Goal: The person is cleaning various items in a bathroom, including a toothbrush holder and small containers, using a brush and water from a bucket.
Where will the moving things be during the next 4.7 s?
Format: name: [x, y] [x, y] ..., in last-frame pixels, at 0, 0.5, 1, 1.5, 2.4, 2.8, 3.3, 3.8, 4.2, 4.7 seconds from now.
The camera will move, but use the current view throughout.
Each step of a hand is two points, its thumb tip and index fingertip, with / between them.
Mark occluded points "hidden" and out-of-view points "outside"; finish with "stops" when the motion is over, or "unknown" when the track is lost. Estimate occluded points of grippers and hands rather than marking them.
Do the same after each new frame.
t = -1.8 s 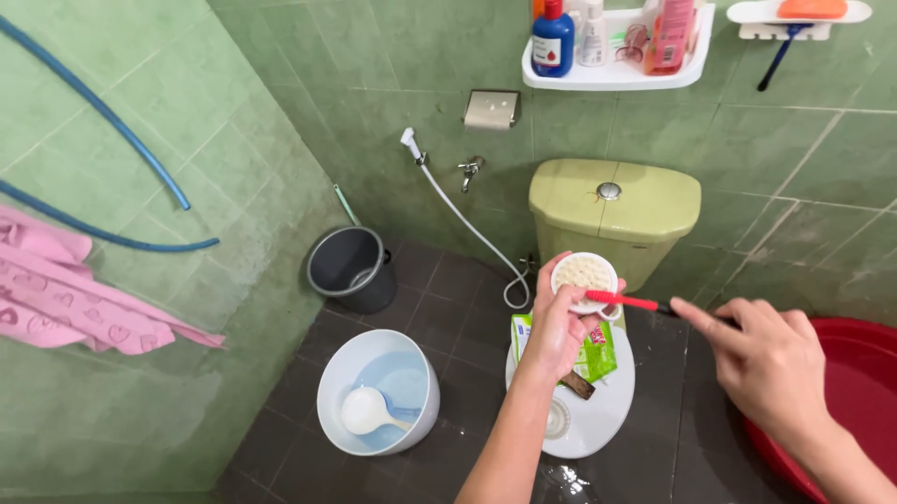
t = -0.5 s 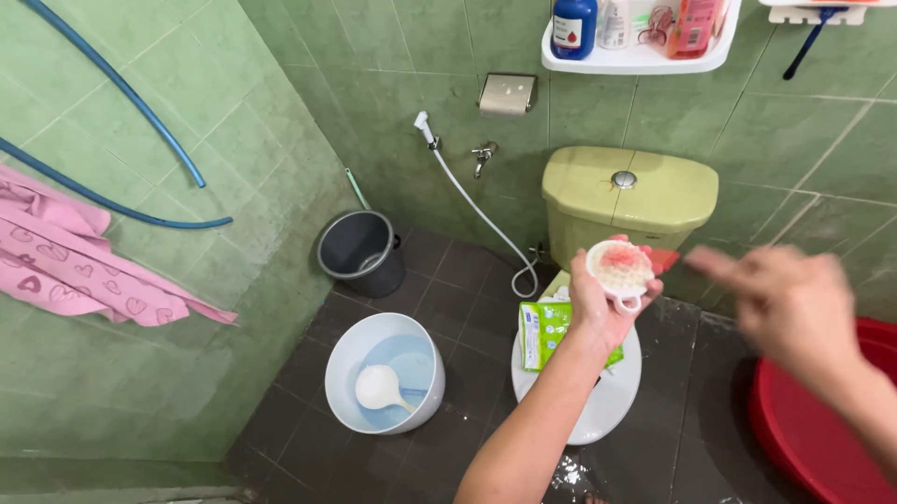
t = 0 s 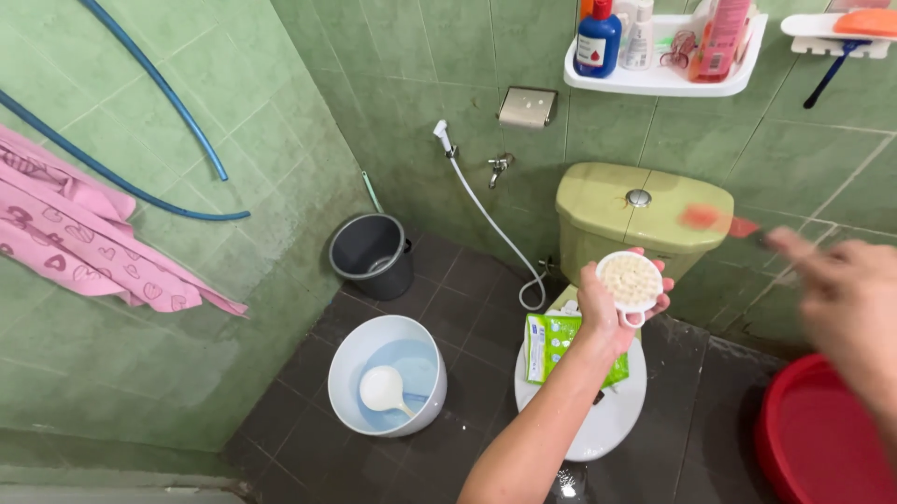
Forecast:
round white scalp brush: [629, 283] [628, 284] [609, 269] [595, 264] [618, 285] [613, 279] [603, 276] [615, 279] [608, 275] [604, 260]
red and black toothbrush: [754, 232] [731, 268] [719, 231] [680, 227] [726, 263] [690, 301] [665, 310] [675, 292] [748, 264] [644, 311]
left hand: [600, 265]/[638, 252] [598, 266]/[629, 250] [580, 260]/[616, 244] [567, 256]/[604, 240] [608, 253]/[623, 254] [594, 243]/[614, 248] [590, 245]/[596, 259] [609, 248]/[625, 260] [643, 282]/[614, 254] [613, 271]/[605, 234]
right hand: [810, 281]/[774, 251] [790, 312]/[756, 281] [769, 287]/[727, 256] [730, 274]/[692, 248] [776, 313]/[736, 288] [754, 331]/[710, 311] [732, 323]/[699, 303] [750, 306]/[712, 287] [762, 299]/[761, 279] [678, 335]/[673, 304]

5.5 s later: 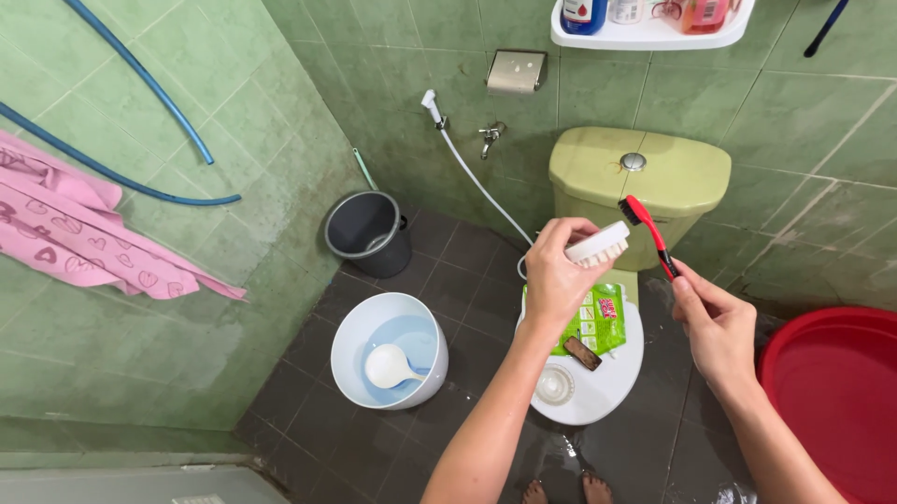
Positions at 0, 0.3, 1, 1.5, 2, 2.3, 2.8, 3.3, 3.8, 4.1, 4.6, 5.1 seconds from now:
round white scalp brush: [598, 245] [591, 240] [583, 234] [589, 233] [588, 239] [601, 241] [588, 268] [562, 261] [552, 262] [539, 262] [583, 252] [594, 226]
red and black toothbrush: [660, 248] [642, 267] [651, 261] [630, 266] [638, 267] [642, 220] [609, 235] [603, 281] [588, 282] [597, 288] [694, 214] [675, 171]
left hand: [612, 254]/[588, 226] [599, 255]/[589, 220] [586, 245]/[573, 215] [591, 251]/[584, 220] [584, 257]/[577, 224] [583, 265]/[607, 221] [545, 245]/[577, 231] [483, 252]/[551, 229] [464, 258]/[543, 228] [462, 257]/[531, 229] [589, 246]/[583, 240] [597, 220]/[589, 219]
right hand: [677, 282]/[674, 263] [668, 298]/[667, 270] [669, 297]/[675, 269] [655, 290]/[660, 266] [671, 290]/[676, 266] [651, 252]/[651, 283] [630, 264]/[627, 239] [635, 313]/[621, 292] [626, 299]/[618, 279] [623, 321]/[613, 300] [712, 253]/[710, 222] [660, 219]/[664, 187]

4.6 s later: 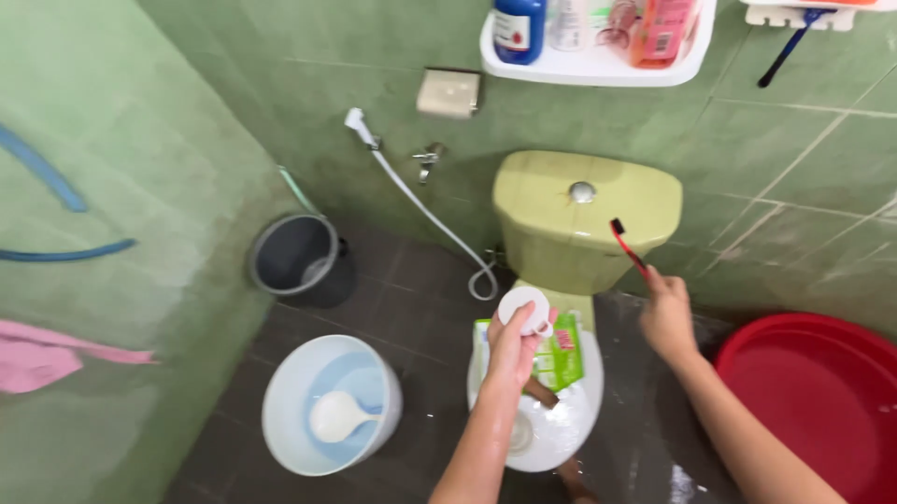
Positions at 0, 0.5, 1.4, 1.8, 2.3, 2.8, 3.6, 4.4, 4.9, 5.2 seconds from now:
round white scalp brush: [524, 309] [533, 267] outside [267, 501] outside [251, 498] outside [245, 500] outside outside
red and black toothbrush: [635, 256] [604, 197] hidden hidden hidden hidden hidden hidden hidden hidden
white water dipper: [336, 416] [336, 416] [336, 416] [318, 373] [307, 385] [290, 395] [260, 481] [379, 351] [319, 407] [265, 456]
left hand: [530, 305]/[523, 293] [537, 264]/[529, 259] outside [271, 496]/[270, 491] [244, 501]/[243, 497] outside/[255, 488] outside outside/[242, 476] outside outside
right hand: [655, 298]/[651, 265] [600, 254]/[603, 222] [378, 405]/[380, 386] [351, 384]/[361, 379] [343, 379]/[341, 370] [324, 409]/[330, 413] [280, 492]/[274, 478] [407, 368]/[413, 358] [348, 438]/[355, 439] outside/[294, 499]

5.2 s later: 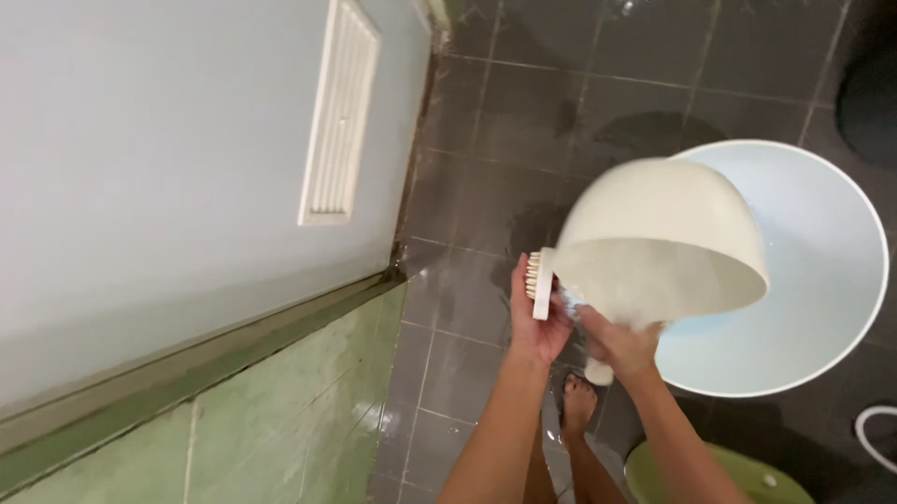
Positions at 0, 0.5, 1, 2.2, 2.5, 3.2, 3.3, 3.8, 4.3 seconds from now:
round white scalp brush: [540, 283] [521, 277] [515, 287] outside hidden hidden hidden hidden hidden
white water dipper: [659, 245] [581, 206] [708, 221] outside hidden hidden hidden hidden hidden
left hand: [523, 257]/[550, 263] [495, 261]/[523, 243] [540, 291]/[490, 246] [860, 440]/[833, 354] outside unknown
right hand: [588, 310]/[596, 311] [549, 272]/[552, 270] [666, 288]/[710, 281] outside outside unknown

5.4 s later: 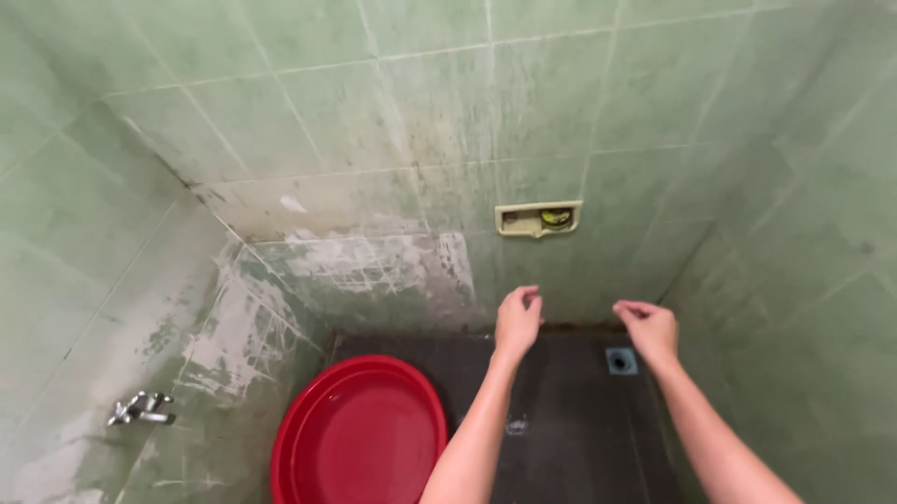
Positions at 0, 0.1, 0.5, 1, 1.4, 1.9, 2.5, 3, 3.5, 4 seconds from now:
round black and lime-green tub: [555, 217] [555, 217] [555, 217] [579, 231] [550, 225] [491, 238] [286, 421] outside outside outside
purple detergent sachet: hidden hidden hidden hidden [584, 249] [562, 242] [332, 365] outside outside outside
left hand: [539, 290]/[536, 281] [539, 270]/[538, 263] [548, 240]/[547, 234] [562, 252]/[557, 246] [549, 250]/[545, 258] [492, 259]/[489, 265] [287, 433]/[284, 423] outside outside outside
right hand: [621, 293]/[623, 290] [610, 281]/[612, 281] [582, 241]/[584, 253] [583, 253]/[581, 268] [595, 253]/[592, 265] [570, 246]/[570, 249] [361, 338]/[361, 341] outside outside outside

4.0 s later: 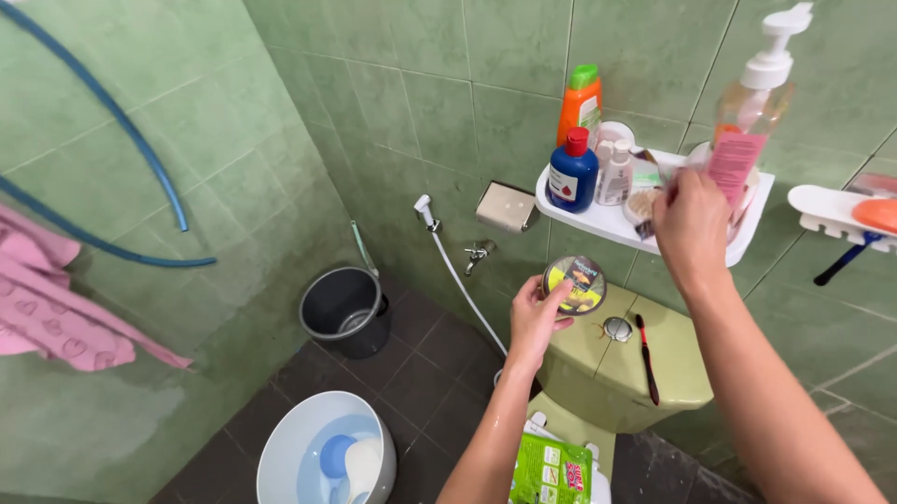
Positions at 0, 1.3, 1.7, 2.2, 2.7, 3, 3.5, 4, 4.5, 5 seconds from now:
red and black toothbrush: [646, 357] [639, 338] [502, 346] outside outside outside [373, 428] [383, 392] [374, 411] [357, 476]
white water dipper: [364, 463] [364, 463] [364, 463] [364, 463] [364, 463] [364, 463] [364, 463] [364, 463] [333, 471] outside
round black and lime-green tub: [575, 286] [497, 379] [398, 421] outside outside outside outside outside outside outside
purple detergent sachet: [659, 179] [611, 168] hidden hidden hidden hidden hidden hidden hidden hidden
left hand: [565, 283]/[561, 280] [492, 369]/[504, 364] [381, 401]/[420, 380] outside/[243, 488] outside outside outside outside outside outside
right hand: [663, 196]/[671, 194] [632, 365]/[648, 354] [512, 379]/[508, 358] outside/[312, 500] outside outside [379, 461]/[384, 437] [397, 419]/[401, 411] [375, 441]/[379, 431] outside

